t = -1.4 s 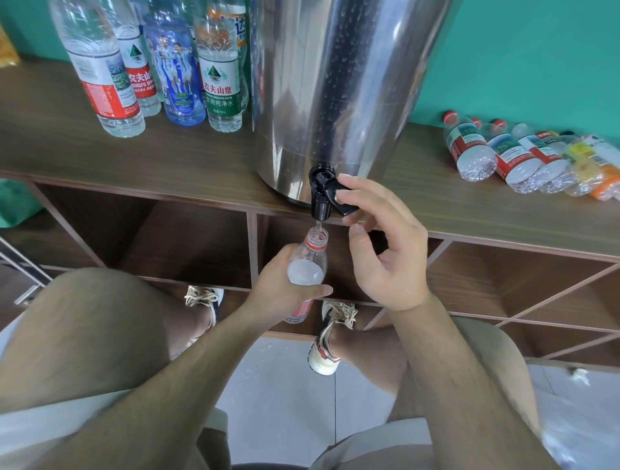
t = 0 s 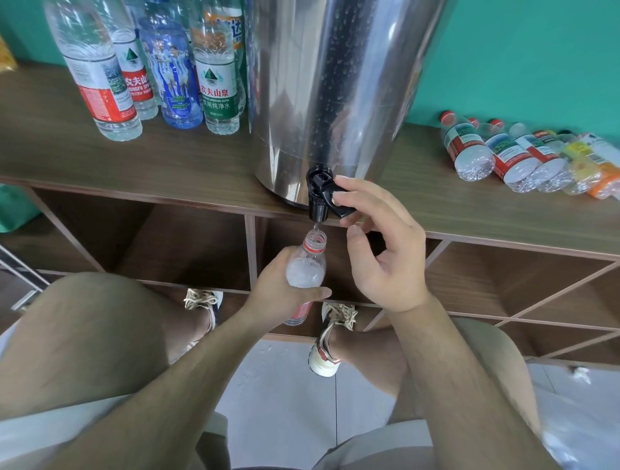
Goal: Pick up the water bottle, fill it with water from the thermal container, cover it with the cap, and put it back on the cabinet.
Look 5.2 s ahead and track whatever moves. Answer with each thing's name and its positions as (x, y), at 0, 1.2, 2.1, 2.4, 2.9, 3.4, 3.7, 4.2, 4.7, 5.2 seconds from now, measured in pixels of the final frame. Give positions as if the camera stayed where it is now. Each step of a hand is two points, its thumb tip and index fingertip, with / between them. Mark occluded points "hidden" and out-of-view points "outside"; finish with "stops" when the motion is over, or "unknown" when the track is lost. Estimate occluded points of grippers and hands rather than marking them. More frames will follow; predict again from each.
black tap lever: (340, 200) (339, 200) (335, 202) (337, 202) (337, 202) (337, 200) (335, 196) (324, 159) stops
right hand: (362, 226)/(340, 198) (353, 214)/(341, 198) (353, 211)/(336, 197) (358, 208)/(339, 194) (361, 207)/(340, 194) (358, 207)/(339, 194) (359, 201)/(340, 190) (335, 162)/(331, 140) (376, 198)/(375, 184) (381, 210)/(389, 192)

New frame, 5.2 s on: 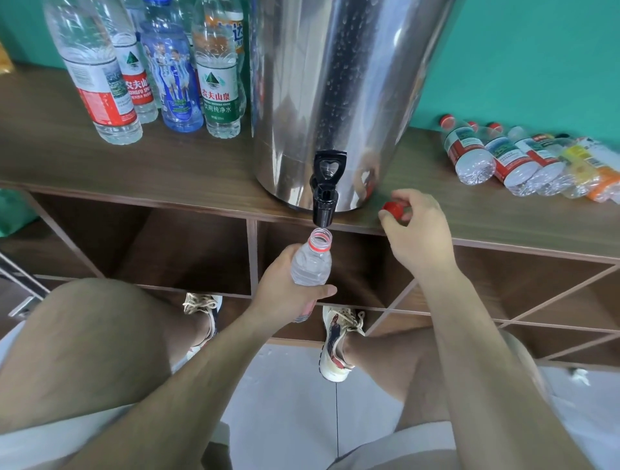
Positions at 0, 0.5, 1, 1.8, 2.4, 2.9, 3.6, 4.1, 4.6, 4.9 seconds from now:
clear water bottle with red and white label: (310, 272) (311, 275) (318, 280) (344, 320) (286, 277) (164, 153) (152, 86) (155, 78) (152, 77) (162, 91)
red bottle cap: (393, 210) (341, 238) (340, 250) (393, 265) (302, 191) outside outside outside outside outside
left hand: (334, 286)/(313, 251) (336, 289)/(316, 254) (337, 298)/(327, 265) (371, 340)/(363, 306) (337, 281)/(304, 231) (200, 138)/(158, 94) (175, 130)/(114, 62) (184, 154)/(157, 112) (178, 150)/(151, 110) (187, 129)/(168, 79)
right hand: (383, 214)/(391, 196) (336, 253)/(337, 219) (342, 261)/(327, 241) (364, 249)/(410, 276) (284, 129)/(372, 192) outside/(190, 17) (117, 52)/outside (131, 45)/outside (157, 64)/outside (166, 71)/(159, 29)

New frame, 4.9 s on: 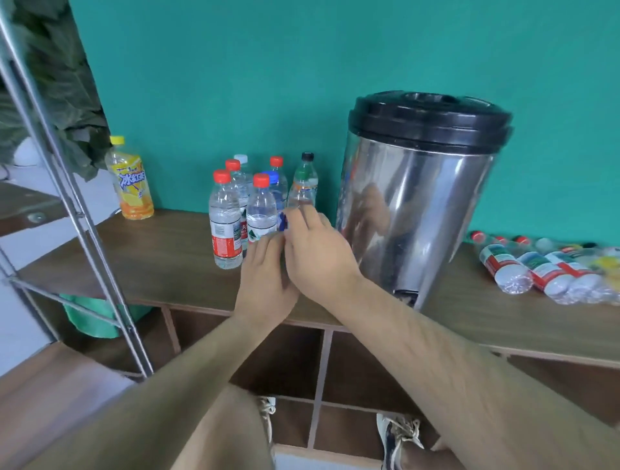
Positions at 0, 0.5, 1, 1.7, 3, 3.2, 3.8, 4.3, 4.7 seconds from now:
clear water bottle with red and white label: (502, 265) (502, 265) (502, 265) (505, 290) (417, 458) (413, 468) (388, 442) (370, 404) (374, 389)
red bottle cap: (478, 236) (478, 236) (478, 236) (473, 253) hidden hidden (428, 344) (457, 309) (442, 318)
left hand: (295, 268)/(287, 239) (506, 305)/(515, 260) (492, 307)/(486, 273) (517, 296)/(498, 276) outside/(440, 406) (484, 457)/(438, 393) (434, 447)/(429, 402) (406, 403)/(391, 366) (404, 391)/(382, 353)
right hand: (293, 239)/(289, 215) (526, 297)/(524, 274) (502, 306)/(539, 280) (505, 320)/(530, 304) (462, 349)/(495, 392) (438, 345)/(468, 385) (420, 369)/(434, 375) (447, 323)/(451, 309) (436, 322)/(445, 318)

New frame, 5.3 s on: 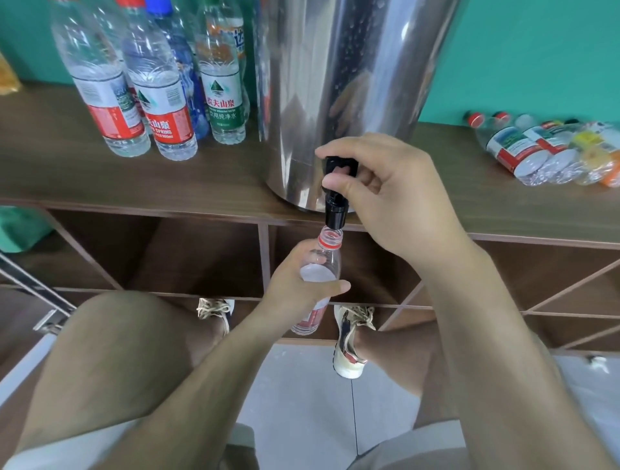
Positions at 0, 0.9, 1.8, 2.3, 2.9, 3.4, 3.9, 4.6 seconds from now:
black tap lever: (340, 171) (343, 207) (355, 210) stops
right hand: (334, 179)/(324, 154) (338, 219)/(343, 207) (384, 212)/(356, 209) (386, 217)/(356, 207) (379, 223)/(354, 206) stops

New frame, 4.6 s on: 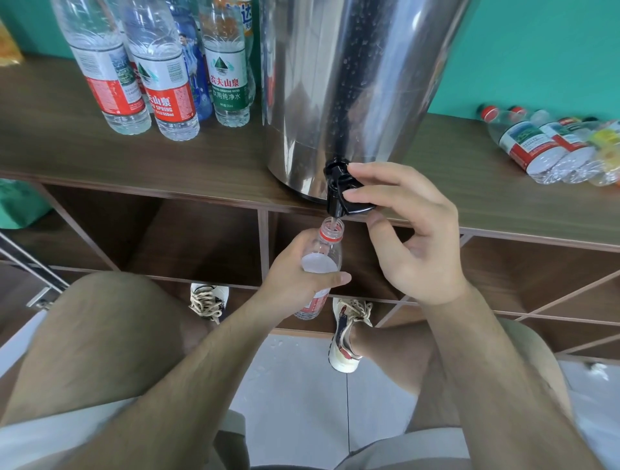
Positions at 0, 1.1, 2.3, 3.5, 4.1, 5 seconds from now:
right hand: (385, 214)/(354, 192) (374, 217)/(354, 193) (373, 217)/(352, 194) (351, 210)/(352, 193) (389, 197)/(356, 192) (386, 197)/(355, 192)

